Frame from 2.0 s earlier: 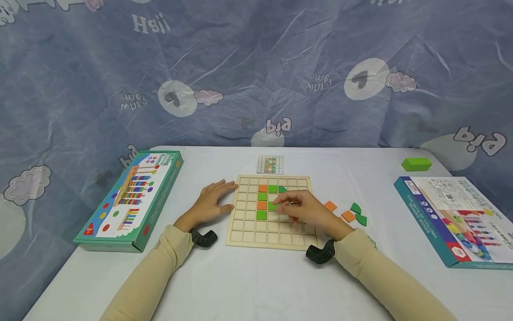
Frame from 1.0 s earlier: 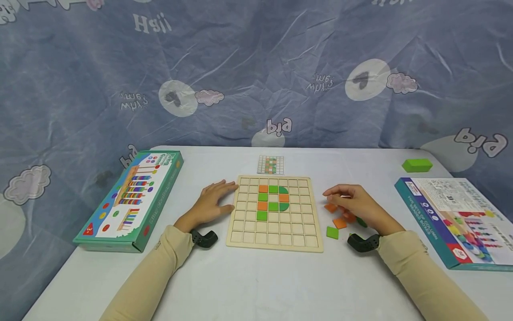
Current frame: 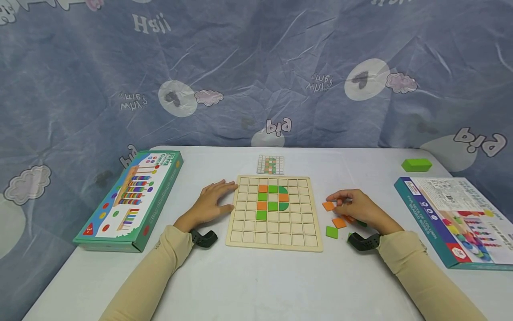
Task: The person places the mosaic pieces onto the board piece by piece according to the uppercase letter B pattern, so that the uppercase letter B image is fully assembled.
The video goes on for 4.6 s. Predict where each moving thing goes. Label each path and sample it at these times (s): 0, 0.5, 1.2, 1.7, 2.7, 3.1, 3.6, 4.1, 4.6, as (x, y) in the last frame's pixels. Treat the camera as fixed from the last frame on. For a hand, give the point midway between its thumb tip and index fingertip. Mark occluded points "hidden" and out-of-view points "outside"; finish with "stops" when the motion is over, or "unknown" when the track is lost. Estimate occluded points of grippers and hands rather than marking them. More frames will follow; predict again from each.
orange square tile: (329, 206) (327, 206) (317, 204) (297, 209) (277, 216) stops
right hand: (336, 207) (336, 208) (326, 206) (307, 211) (286, 219) (282, 217) (281, 217) (285, 218) (309, 213)

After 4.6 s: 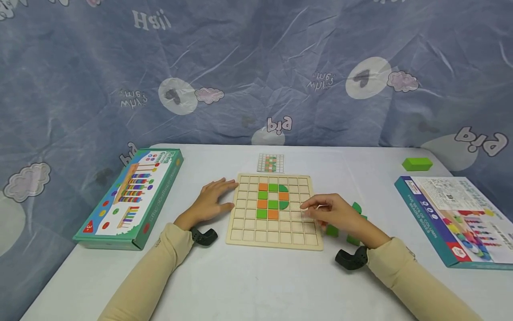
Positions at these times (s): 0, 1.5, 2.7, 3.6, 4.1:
dark green quarter-circle tile: (357, 208) (356, 207) (339, 204) (303, 208) (290, 211)
right hand: (310, 212) (364, 206) (346, 203) (310, 207) (296, 210)

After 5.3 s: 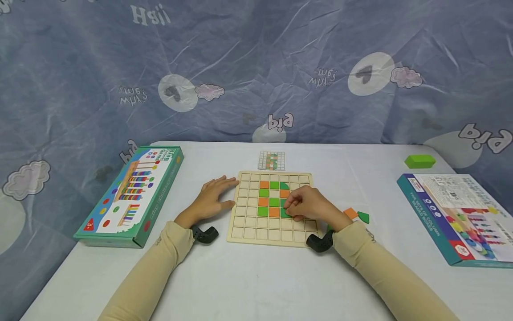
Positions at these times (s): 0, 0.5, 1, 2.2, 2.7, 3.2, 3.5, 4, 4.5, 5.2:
orange square tile: (341, 220) (341, 220) (341, 220) (341, 219) (340, 218) (339, 215) (336, 211) (323, 209) (304, 211) (276, 211)
right hand: (292, 212) (298, 208) (326, 205) (349, 221) (349, 221) (349, 218) (346, 213) (333, 210) (313, 212) (286, 212)

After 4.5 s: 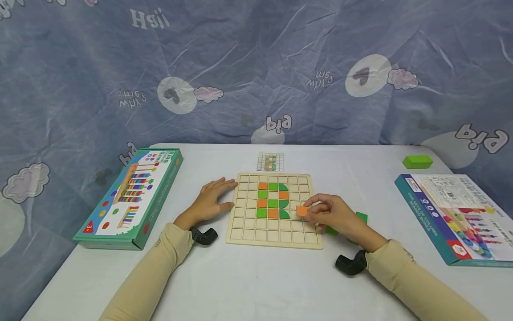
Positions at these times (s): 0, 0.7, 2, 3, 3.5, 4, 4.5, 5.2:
orange square tile: (302, 211) (275, 212) (261, 223) stops
light green square tile: (332, 231) (332, 231) (332, 231) (332, 231) (332, 231) (332, 231) (332, 228) (328, 221)
right hand: (312, 212) (285, 213) (271, 226) (290, 221) (316, 220) (331, 222) (338, 229) (337, 224)

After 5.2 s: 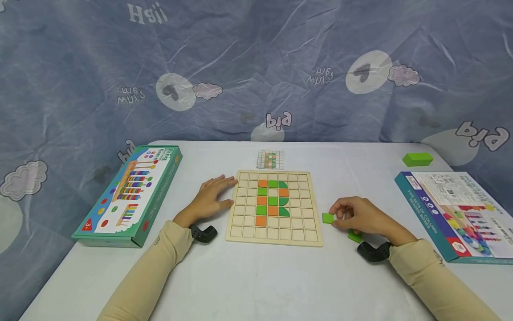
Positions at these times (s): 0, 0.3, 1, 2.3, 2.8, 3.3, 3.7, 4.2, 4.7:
light green square tile: (328, 218) (326, 211) (299, 208) (285, 222) stops
right hand: (337, 221) (336, 215) (310, 211) (295, 224) (295, 224) (314, 215) (341, 220) (363, 234) (356, 233)

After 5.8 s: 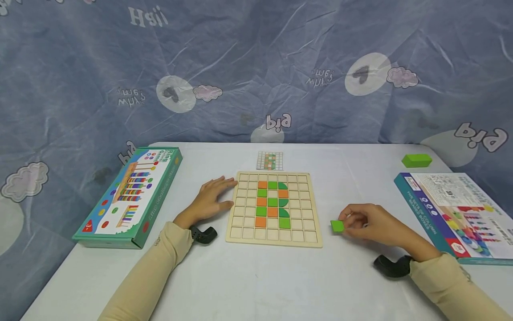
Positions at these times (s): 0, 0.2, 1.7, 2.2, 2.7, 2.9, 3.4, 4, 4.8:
light green square tile: (337, 226) (330, 223) (270, 223) (263, 229) (261, 233) stops
right hand: (347, 228) (341, 225) (280, 226) (273, 232) (272, 236) (272, 236) (274, 229) (310, 196) (352, 202)

